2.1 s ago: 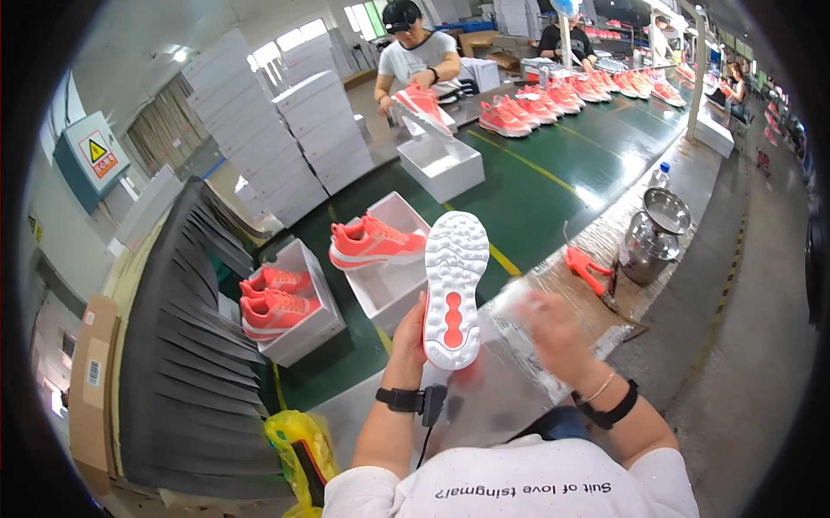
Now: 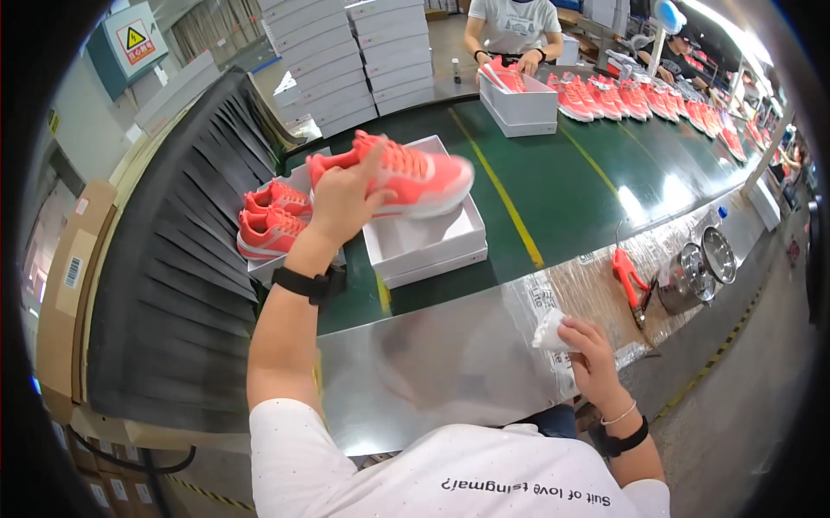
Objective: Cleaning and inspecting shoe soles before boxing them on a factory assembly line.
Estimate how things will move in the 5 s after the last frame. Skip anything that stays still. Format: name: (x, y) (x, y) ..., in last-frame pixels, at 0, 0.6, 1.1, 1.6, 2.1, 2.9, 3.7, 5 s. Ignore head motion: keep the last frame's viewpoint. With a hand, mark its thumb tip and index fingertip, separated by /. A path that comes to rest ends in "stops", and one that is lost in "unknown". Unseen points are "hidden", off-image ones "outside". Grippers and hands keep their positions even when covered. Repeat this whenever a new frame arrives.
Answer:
coral sneaker with white sole: (396, 181) (380, 234) stops
coral sneaker with white sole: hidden (401, 189) (375, 137) (527, 276) (529, 314) (529, 296) (518, 263) (344, 149)
white cleaning cloth: (551, 332) (535, 327) (570, 326) (514, 254) (563, 209) (563, 277) (546, 268) (586, 293)
open white shoebox: (423, 233) (423, 233) (423, 233) (423, 233) (423, 233) (423, 233) (423, 233) (365, 216)
left hand: (388, 193)/(377, 152) (396, 186)/(397, 157) (352, 131)/(352, 111) (492, 262)/(507, 258) (496, 291)/(508, 284) (502, 288)/(527, 291) (488, 247)/(508, 247) (388, 245)/(379, 222)
right hand: (574, 356)/(559, 334) (561, 350)/(547, 327) (583, 348)/(580, 322) (547, 280)/(526, 259) (583, 253)/(566, 223) (602, 289)/(580, 266) (570, 311)/(552, 284) (587, 321)/(592, 295)

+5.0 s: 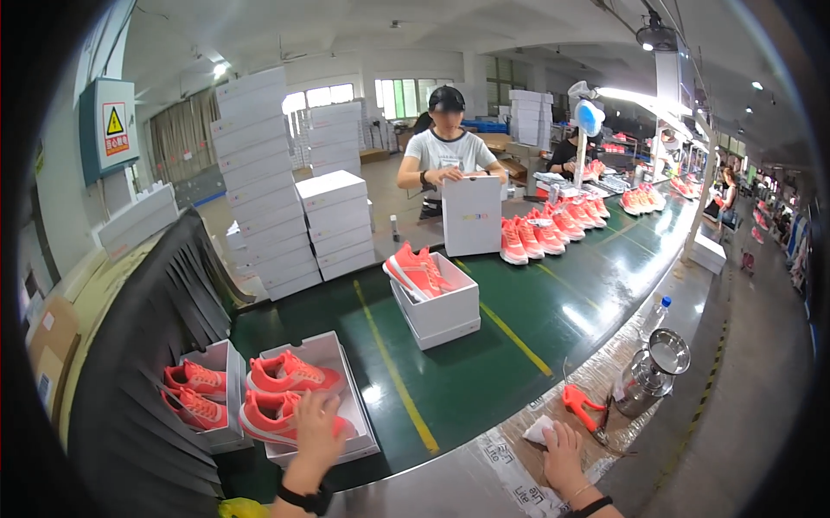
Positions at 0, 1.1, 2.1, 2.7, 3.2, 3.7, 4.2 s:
coral sneaker with white sole: (410, 275) (410, 275) (410, 275) (397, 353) (452, 419) (497, 477) (516, 477)
white cleaning cloth: (539, 431) (542, 435) (540, 434) (536, 435) (539, 431) (489, 460) (512, 425)
open white shoebox: (318, 399) (281, 400) stops
open white shoebox: (436, 303) (436, 303) (426, 352) (421, 377) stops
left hand: (342, 423)/(331, 403) (402, 328)/(389, 300) (416, 392)/(413, 383) (387, 361)/(399, 325) (421, 393)/(429, 397) (463, 465)/(473, 472) (465, 469)/(469, 475)
right hand: (546, 454)/(546, 432) (542, 463)/(546, 438) (542, 462)/(545, 437) (537, 464)/(539, 441) (549, 445)/(545, 428) (502, 479)/(493, 461) (522, 444)/(513, 425)

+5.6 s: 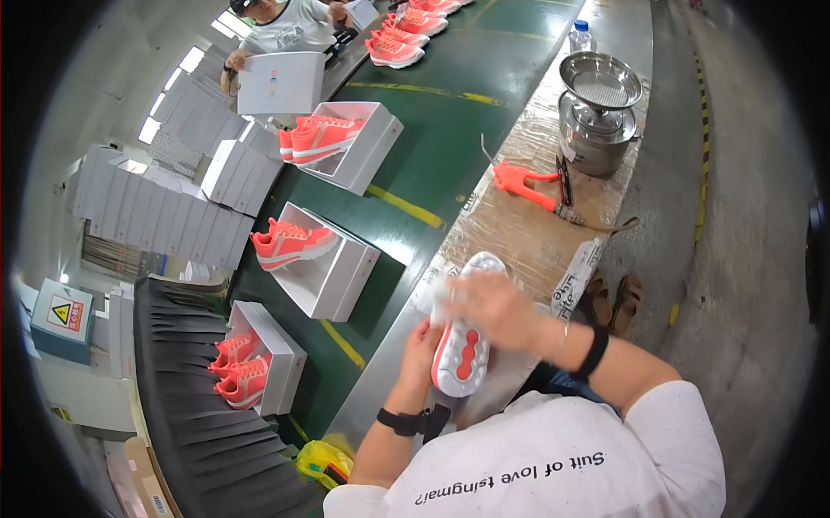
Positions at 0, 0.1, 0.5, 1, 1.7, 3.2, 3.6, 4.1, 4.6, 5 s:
coral sneaker with white sole: (467, 329) (470, 326) (468, 321) (446, 304) (341, 299) (286, 322) stops
coral sneaker with white sole: (292, 245) (292, 245) (292, 245) (292, 245) (292, 245) (262, 243) (458, 300) (452, 311) (445, 304) (459, 289)
white cleaning cloth: (444, 299) (460, 254) (476, 235) (444, 334) (481, 333) (508, 282) (448, 307) (424, 288) (449, 298) (420, 291)
left hand: (437, 317)/(447, 313) (441, 315)/(450, 313) (437, 312)/(450, 312) (420, 308)/(442, 296) (310, 306)/(314, 291) (252, 256)/(231, 258) (425, 308)/(443, 310) (423, 309)/(444, 317) (420, 304)/(444, 305) (422, 292)/(448, 291)
right hand: (475, 297)/(450, 288) (485, 280)/(461, 267) (502, 249)/(480, 233) (494, 339)/(456, 338) (521, 340)/(490, 343) (518, 292)/(508, 260) (482, 328)/(454, 313) (452, 302)/(419, 299) (485, 315)/(450, 309) (453, 303)/(421, 296)

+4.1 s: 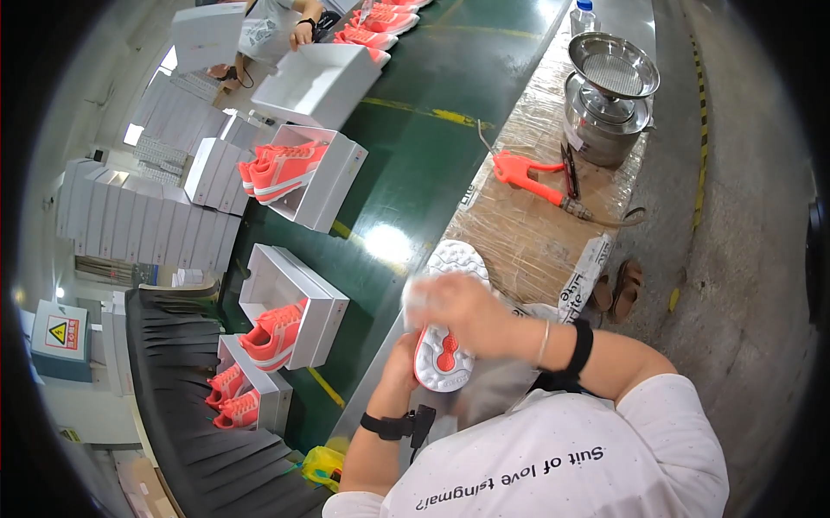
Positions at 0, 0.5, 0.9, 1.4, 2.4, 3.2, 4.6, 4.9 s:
coral sneaker with white sole: (449, 317) (440, 312) (447, 308) (404, 312) (457, 317) (447, 343) (161, 394) (161, 394)
white cleaning cloth: (416, 300) (444, 311) (412, 308) (427, 374) (429, 368) (461, 282) (459, 289) (521, 248)
open white shoebox: (293, 307) (293, 307) (293, 307) (293, 307) (293, 307) (293, 307) (232, 367) (209, 370)
left hand: (417, 317)/(440, 323) (414, 311)/(440, 311) (415, 301)/(443, 297) (385, 302)/(412, 302) (448, 298)/(464, 300) (439, 301)/(465, 309) (314, 351)/(297, 328) (283, 338)/(268, 327)
right hand: (448, 314)/(412, 313) (486, 326)/(447, 324) (450, 318)/(413, 315) (467, 389)/(437, 391) (460, 378)/(431, 380) (507, 292)/(462, 287) (494, 296)/(458, 289) (530, 252)/(518, 223)

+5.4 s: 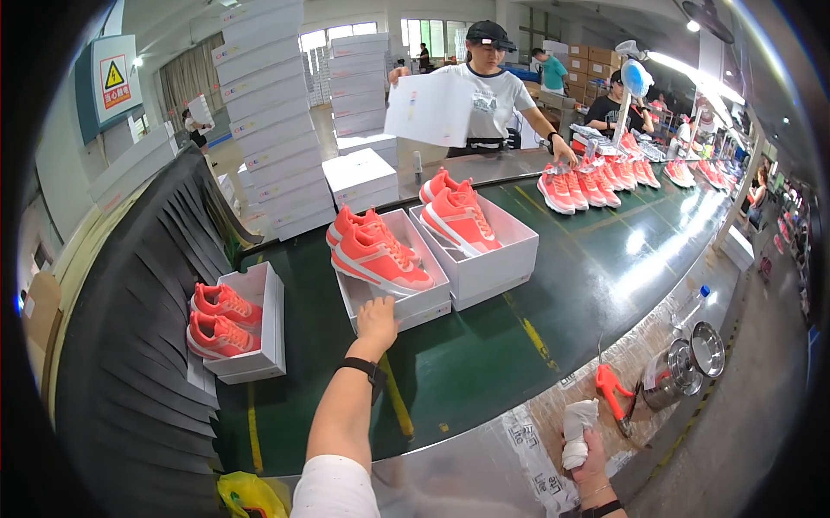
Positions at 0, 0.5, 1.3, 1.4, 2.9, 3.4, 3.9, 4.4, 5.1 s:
coral sneaker with white sole: (379, 259) (379, 259) (349, 306) (352, 303) (450, 502) (479, 483) (447, 495) (234, 363) (239, 385)
coral sneaker with white sole: (357, 231) (357, 231) (357, 231) (357, 231) (357, 231) (357, 231) (357, 231) (357, 231) (285, 316)
white cleaning cloth: (577, 430) (584, 428) (685, 334) (686, 332) (520, 450) outside (493, 489) (489, 478) (500, 478)
open white shoebox: (392, 278) (412, 339) (291, 369) stops
left hand: (397, 323)/(389, 306) (396, 361)/(389, 336) (339, 332)/(323, 293) (343, 332)/(324, 292) (407, 477)/(421, 488) (446, 457)/(466, 467) (426, 452)/(429, 461) (254, 372)/(246, 339) (272, 306)/(269, 281)
right hand: (586, 431)/(579, 420) (595, 425)/(586, 421) (695, 345)/(692, 330) (696, 344)/(693, 330) (526, 473)/(514, 451) outside (514, 510)/(493, 502) (514, 495)/(496, 478) (521, 489)/(512, 471)

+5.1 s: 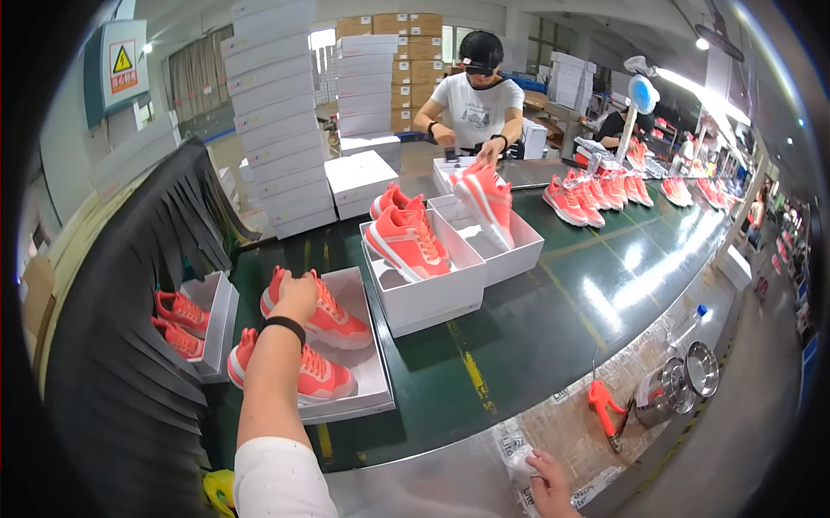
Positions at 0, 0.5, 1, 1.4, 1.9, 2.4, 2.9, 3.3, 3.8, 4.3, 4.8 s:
coral sneaker with white sole: (301, 372) (301, 372) (301, 372) (301, 372) (301, 372) (301, 372) (301, 372) (301, 372) (301, 372) (301, 372) (228, 382)
coral sneaker with white sole: (320, 312) (365, 312) (471, 447) (470, 446) (472, 472) (478, 472) (506, 453) (503, 442) (379, 383) (263, 320) (262, 331)
white cleaning cloth: (521, 464) (699, 351) (680, 354) (691, 350) (540, 418) (548, 423) (492, 469) (540, 503) (529, 465) (503, 477) (483, 469)
left hand: (310, 302)/(307, 278) (339, 318)/(335, 268) (446, 465)/(456, 434) (450, 430)/(455, 426) (455, 460)/(462, 462) (461, 457)/(470, 458) (484, 441)/(493, 447) (486, 435)/(496, 436) (345, 371)/(324, 338) (263, 325)/(262, 296) (262, 359)/(251, 345)
right hand: (539, 474)/(531, 458) (700, 372)/(703, 349) (683, 370)/(677, 356) (688, 373)/(685, 355) (546, 434)/(536, 417) (551, 444)/(545, 428) (523, 483)/(507, 474) outside/(536, 515) (548, 481)/(530, 464) (526, 496)/(508, 478) (513, 487)/(492, 470)

